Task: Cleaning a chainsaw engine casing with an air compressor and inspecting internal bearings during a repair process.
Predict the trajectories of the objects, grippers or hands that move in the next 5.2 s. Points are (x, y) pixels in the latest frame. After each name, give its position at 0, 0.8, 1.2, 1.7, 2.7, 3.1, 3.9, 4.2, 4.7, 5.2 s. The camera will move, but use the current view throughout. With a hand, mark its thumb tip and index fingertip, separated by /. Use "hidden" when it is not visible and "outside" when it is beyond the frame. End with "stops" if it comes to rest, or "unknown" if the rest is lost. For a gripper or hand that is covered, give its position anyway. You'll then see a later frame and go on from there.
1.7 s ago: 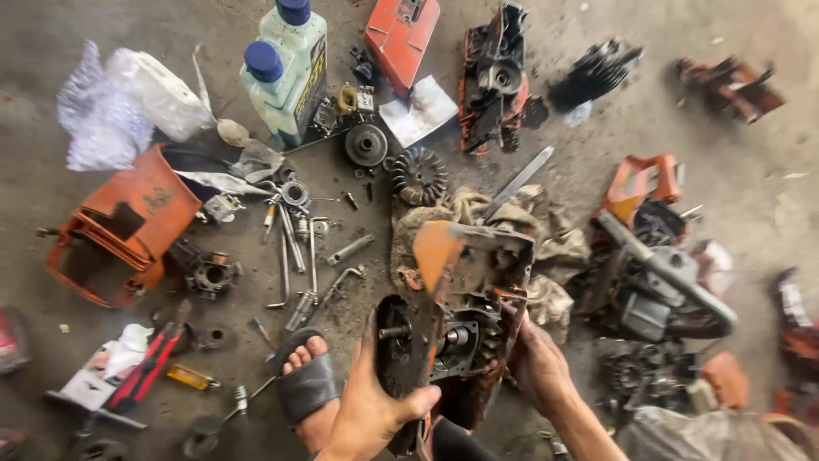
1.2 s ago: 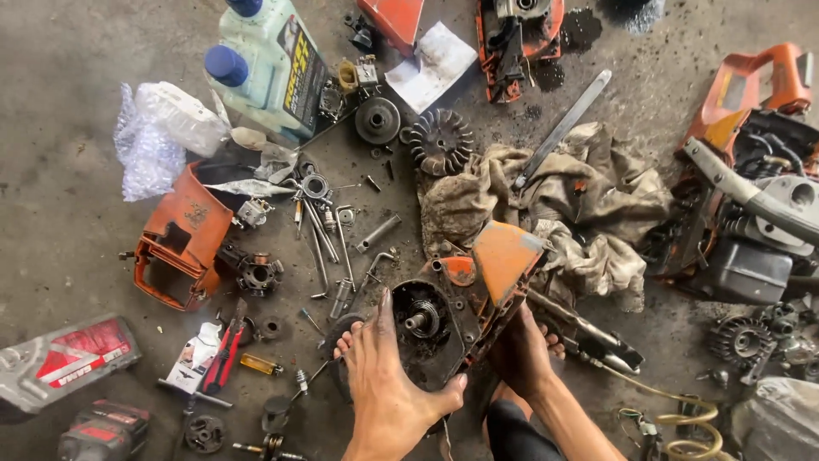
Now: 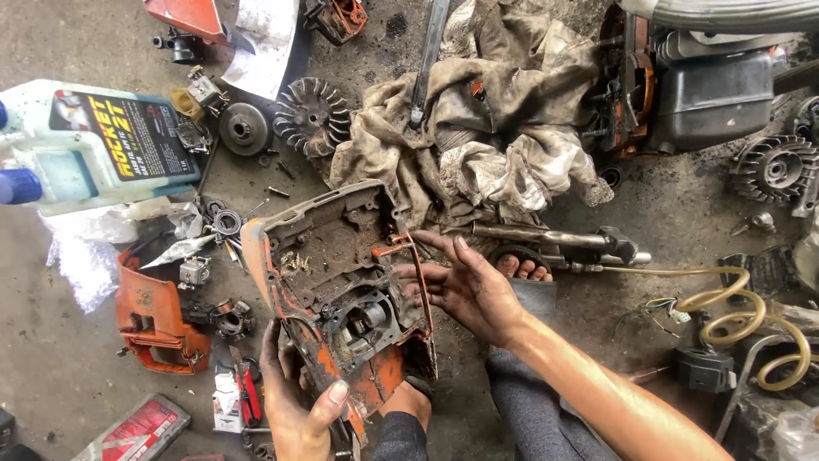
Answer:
orange chainsaw crankcase: (348, 307) (365, 314) (360, 308) (363, 311) (342, 313) (353, 308) stops
left hand: (341, 384)/(275, 323) (354, 388)/(287, 325) (355, 384)/(261, 333) (360, 389)/(263, 337) (353, 380)/(251, 339) (358, 380)/(267, 331) (349, 378)/(273, 330) (354, 379)/(283, 326) (354, 381)/(281, 325) (348, 378)/(290, 322)
right hand: (460, 241)/(412, 236) (408, 269)/(403, 268) (421, 301)/(411, 318) (414, 282)/(407, 275) (419, 299)/(406, 302) (415, 276)/(402, 257) (428, 307)/(417, 302) (419, 266)/(410, 263) (405, 288)/(396, 274) (426, 286)/(416, 279)

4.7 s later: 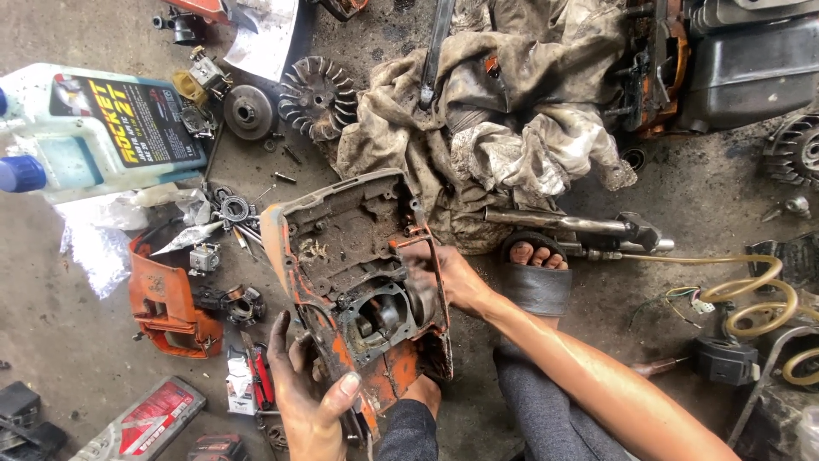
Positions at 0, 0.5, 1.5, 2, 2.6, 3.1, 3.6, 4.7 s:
orange chainsaw crankcase: (362, 295) (362, 295) (379, 293) (410, 268) (395, 260) (386, 260) stops
dirty beige rag: (491, 115) (491, 115) (491, 115) (491, 115) (491, 115) (491, 115) (491, 115) (501, 94)
left hand: (356, 373)/(284, 315) (350, 370)/(292, 311) (351, 355)/(319, 298) (389, 315)/(376, 271) (276, 331)/(298, 335) (290, 331)/(289, 315) (221, 274)/(210, 265) (293, 273)/(274, 259)
right hand: (410, 276)/(402, 262) (430, 276)/(421, 268) (457, 240)/(460, 230) (424, 276)/(441, 230) (422, 268)/(434, 223) (463, 197)/(434, 144) (505, 199)/(484, 161) (434, 134)/(357, 105)

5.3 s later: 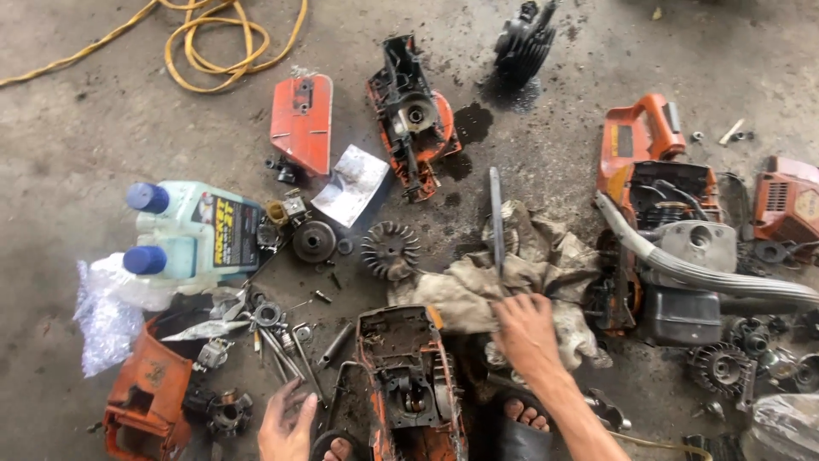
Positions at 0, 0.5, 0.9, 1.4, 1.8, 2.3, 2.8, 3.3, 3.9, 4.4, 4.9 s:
orange chainsaw top cover: (147, 397) (147, 397) (147, 397) (147, 397) (147, 397) (147, 397) (144, 404) (107, 429) (44, 428) stops
ring-shaped metal oil pump: (266, 314) (266, 314) (266, 314) (266, 314) (266, 314) (266, 314) (266, 314) (266, 314) (266, 314) (266, 314) (241, 338)
left hand: (312, 396)/(299, 381) (295, 421)/(288, 404) outside outside outside outside outside/(149, 458) outside (98, 453)/(68, 459) (252, 354)/(245, 325) (263, 339)/(272, 309)
right hand: (498, 330)/(490, 304) (497, 344)/(487, 305) (475, 323)/(450, 297) (507, 321)/(501, 310) (497, 316)/(488, 292) (562, 333)/(556, 309) (545, 378)/(544, 350) (521, 374)/(529, 347) (504, 373)/(512, 352) (502, 375)/(509, 353) (505, 381)/(509, 358)

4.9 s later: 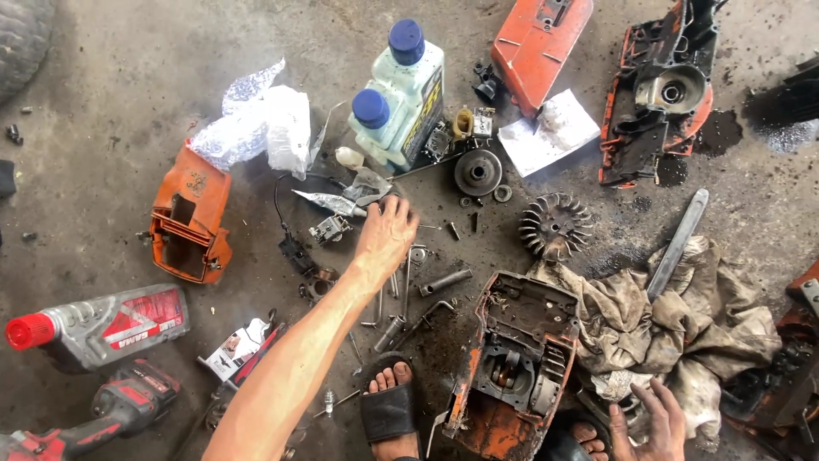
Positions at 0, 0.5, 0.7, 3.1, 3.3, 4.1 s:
ring-shaped metal oil pump: (375, 228) (347, 240) (348, 243) hidden (400, 215) (400, 215)
left hand: (386, 235)/(406, 212) (351, 249)/(347, 237) (347, 259)/(342, 243) unknown
right hand: (614, 405)/(637, 389) (618, 405)/(642, 390) (618, 403)/(641, 388) outside outside unknown

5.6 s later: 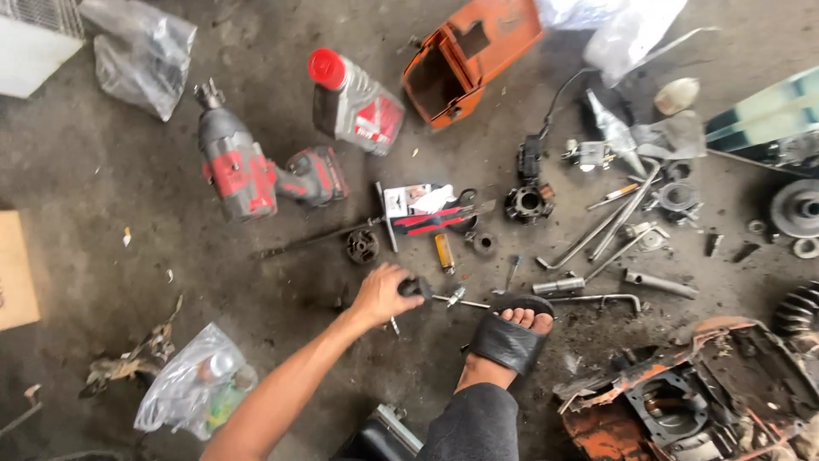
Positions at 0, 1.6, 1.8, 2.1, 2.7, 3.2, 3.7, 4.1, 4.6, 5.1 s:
twin-neck 2T oil bottle with blue caps: (774, 122) (774, 122) (774, 122) outside outside outside stops
right hand: (532, 367)/(525, 370) outside outside outside outside outside outside outside outside outside

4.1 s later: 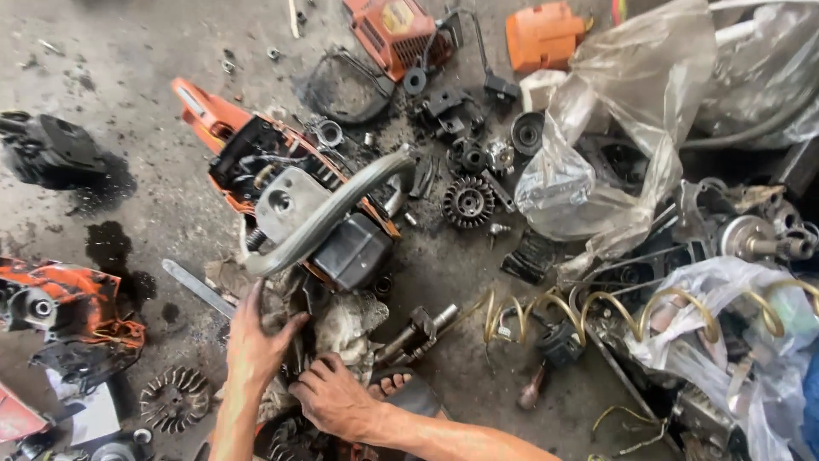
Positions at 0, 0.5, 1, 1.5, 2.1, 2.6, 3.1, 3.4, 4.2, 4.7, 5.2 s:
dirty beige rag: (320, 339) (314, 336) (267, 348) stops
steel ball bearing: hidden hidden (328, 428) outside outside outside outside outside outside outside outside
left hand: (306, 318)/(258, 279) (295, 366)/(262, 330) outside outside outside outside outside outside outside outside outside
right hand: (301, 402)/(292, 389) (403, 302)/(388, 278) (331, 451)/(327, 405) outside outside outside outside outside outside outside outside

